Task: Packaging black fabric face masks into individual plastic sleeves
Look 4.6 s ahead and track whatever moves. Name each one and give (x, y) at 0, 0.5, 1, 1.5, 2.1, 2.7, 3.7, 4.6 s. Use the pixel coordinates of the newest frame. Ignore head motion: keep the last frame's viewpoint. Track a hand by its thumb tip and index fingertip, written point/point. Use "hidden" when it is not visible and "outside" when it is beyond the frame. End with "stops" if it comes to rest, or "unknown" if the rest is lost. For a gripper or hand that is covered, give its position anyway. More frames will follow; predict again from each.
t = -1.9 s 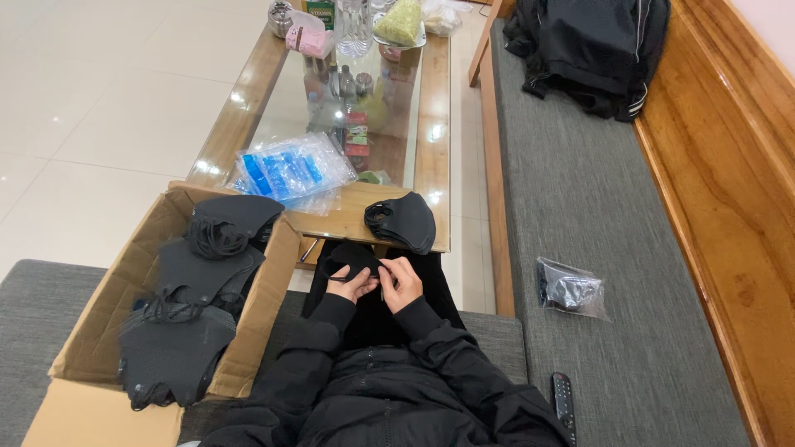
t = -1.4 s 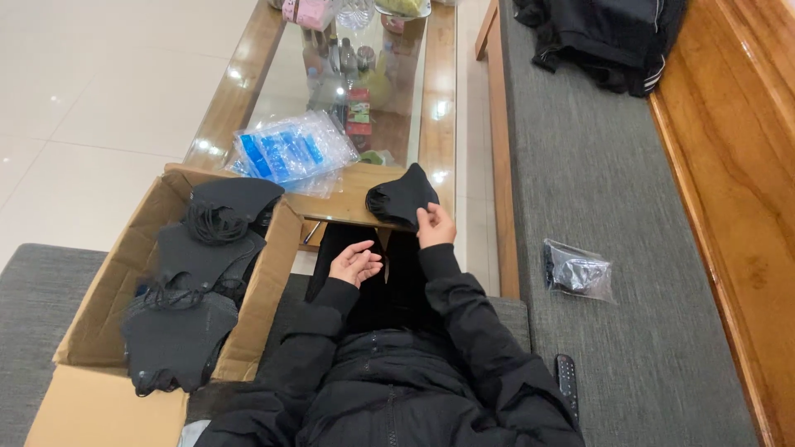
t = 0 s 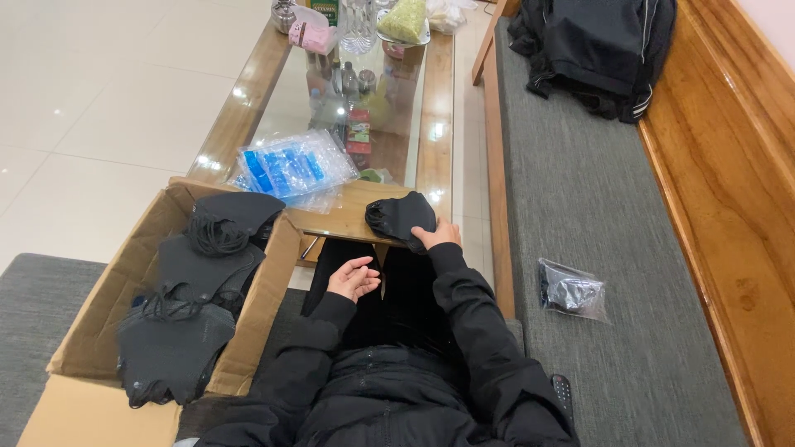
left hand: (366, 268)/(370, 259) (373, 255)/(377, 245) (388, 220)/(377, 181) (396, 221)/(398, 182) (396, 224)/(400, 201) (395, 224)/(400, 198) (391, 225)/(408, 196) (391, 226)/(408, 193)
right hand: (410, 229)/(435, 220) (407, 234)/(429, 230) (406, 227)/(429, 203) (399, 227)/(414, 208) (404, 228)/(415, 209) (403, 227)/(424, 206) (412, 228)/(415, 205) (412, 230)/(422, 203)

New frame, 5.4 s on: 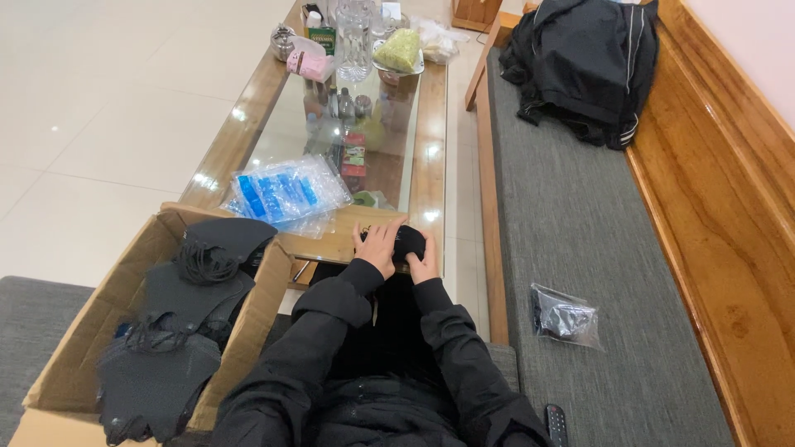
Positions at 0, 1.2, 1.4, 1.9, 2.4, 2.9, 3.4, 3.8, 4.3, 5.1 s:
stack of black face masks: (401, 242) (406, 245) (399, 248) (390, 266) (398, 263) (406, 261) (404, 263) (431, 257) (426, 259) (421, 264)
left hand: (387, 252)/(406, 218) (395, 253)/(396, 216) (400, 251)/(366, 217) (390, 253)/(379, 235) (380, 241)/(382, 237) (322, 206)/(319, 184) (313, 219)/(314, 221) (363, 247)/(372, 237) (401, 272)/(394, 258) (389, 257)/(394, 254)
right hand: (408, 252)/(417, 228) (405, 253)/(414, 242) (401, 262)/(410, 252) (394, 272)/(401, 259) (399, 267)/(405, 261) (412, 267)/(418, 260) (410, 268)/(416, 262) (436, 262)/(445, 260) (431, 262)/(445, 256) (424, 268)/(437, 261)

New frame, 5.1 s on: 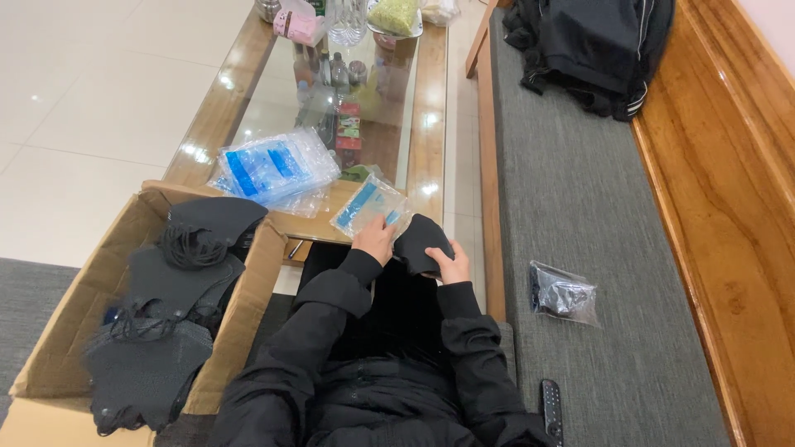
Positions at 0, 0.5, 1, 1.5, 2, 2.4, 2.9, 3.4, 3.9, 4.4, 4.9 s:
stack of black face masks: (421, 243) (419, 249) (417, 246) (420, 236) (401, 249) (389, 244) (398, 241) (370, 257) (358, 247) (394, 220) (404, 212)
clear plastic sleeve with blue print: (371, 210) (379, 205) (380, 197) (391, 213) (380, 226) (381, 236) (398, 241) (372, 257) (364, 245) (395, 217) (404, 212)
left hand: (388, 236)/(393, 233) (386, 231)/(389, 206) (391, 226)/(390, 226) (415, 247)/(414, 244) (388, 243)/(367, 230) (385, 249)/(381, 246) (375, 247)/(371, 239) (355, 254)/(351, 247) (356, 240)/(349, 241) (360, 234)/(334, 197) (384, 220)/(375, 189)
right hand: (424, 248)/(437, 240) (419, 251)/(431, 241) (418, 246)/(429, 238) (414, 238)/(429, 230) (405, 242)/(413, 236) (401, 240)/(407, 235) (412, 246)/(425, 223) (421, 239)/(439, 220) (394, 250)/(442, 230) (393, 233)/(427, 190) (396, 225)/(426, 186)

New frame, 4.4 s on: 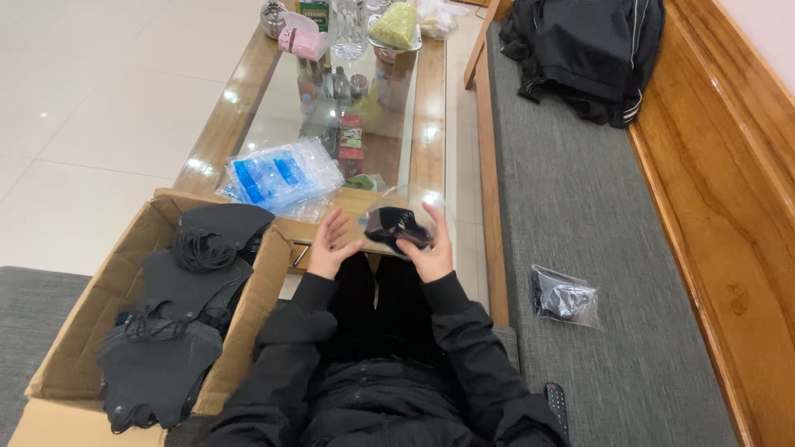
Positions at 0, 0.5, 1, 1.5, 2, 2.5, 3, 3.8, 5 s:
stack of black face masks: (396, 228) (406, 221) (460, 236) (536, 308) (544, 315) (561, 338) (566, 330) stops
clear plastic sleeve with blue print: (397, 226) (406, 221) (467, 234) (547, 313) (554, 320) (570, 338) (569, 330) stops
left hand: (364, 243)/(338, 208) (387, 229)/(378, 199) (379, 289)/(380, 271) (362, 292)/(366, 279) (367, 295)/(373, 284) (366, 293)/(372, 282) (365, 291)/(369, 279) (196, 201)/(154, 180) (243, 245)/(226, 211)
right hand: (396, 241)/(428, 199) (399, 234)/(427, 196) (458, 240)/(486, 221) (536, 309)/(560, 314) (541, 318)/(567, 328) (557, 336)/(583, 348) (582, 333)/(625, 358) (390, 313)/(382, 307) (394, 310)/(384, 305)

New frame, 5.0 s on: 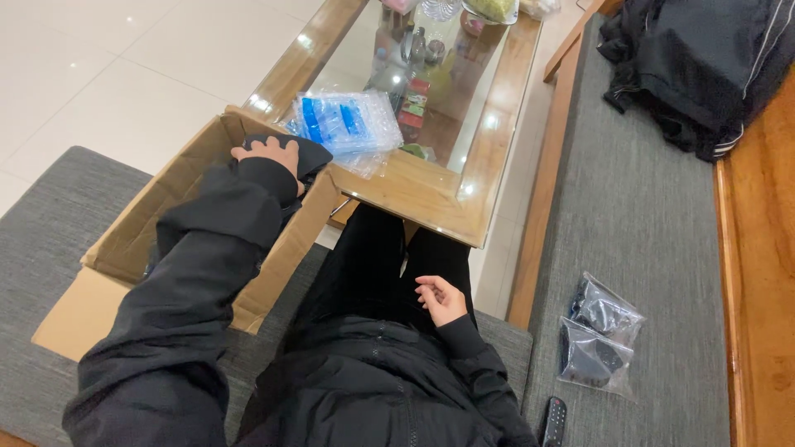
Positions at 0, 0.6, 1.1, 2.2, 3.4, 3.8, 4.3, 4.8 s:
stack of black face masks: (286, 158) (290, 155) (273, 134) (449, 237) (444, 193) (444, 196) (445, 197) (429, 210)
left hand: (297, 185)/(289, 148) (281, 170)/(288, 142) (262, 145)/(267, 130) (442, 244)/(459, 230) (440, 209)/(451, 172) (433, 206)/(454, 174) (436, 209)/(456, 176) (427, 252)/(411, 238)
right hand: (425, 288)/(416, 280) (425, 288)/(417, 281) (425, 289)/(417, 281) (497, 229)/(461, 231) (444, 210)/(459, 190) (447, 213)/(456, 198) (445, 213)/(453, 199) (432, 220)/(444, 211)

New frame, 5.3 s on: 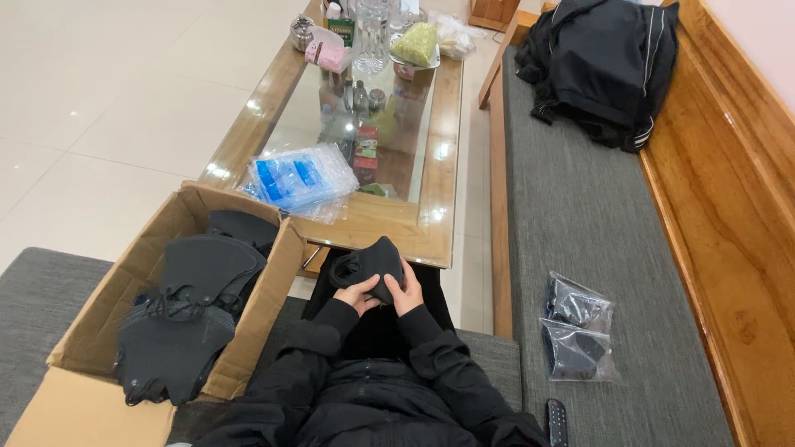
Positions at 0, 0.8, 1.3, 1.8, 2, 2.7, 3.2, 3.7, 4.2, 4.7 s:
stack of black face masks: (370, 269) (358, 264) (358, 264) (353, 260) (350, 264) (353, 263) stops
black fabric face mask: hidden hidden hidden (368, 255) (371, 257) (417, 237) stops
left hand: (383, 271)/(367, 276) (375, 270)/(366, 273) (375, 269)/(363, 273) (379, 269)/(369, 273) (374, 271)/(371, 276) (367, 271)/(370, 273) (369, 271)/(370, 274) (376, 271)/(374, 274) stops
right hand: (386, 273)/(401, 256) (384, 277)/(384, 256) (376, 277)/(379, 275) (386, 269)/(387, 264) (395, 261)/(399, 256) (427, 251)/(444, 252) (420, 256)/(430, 246) (378, 277)/(391, 253) stops

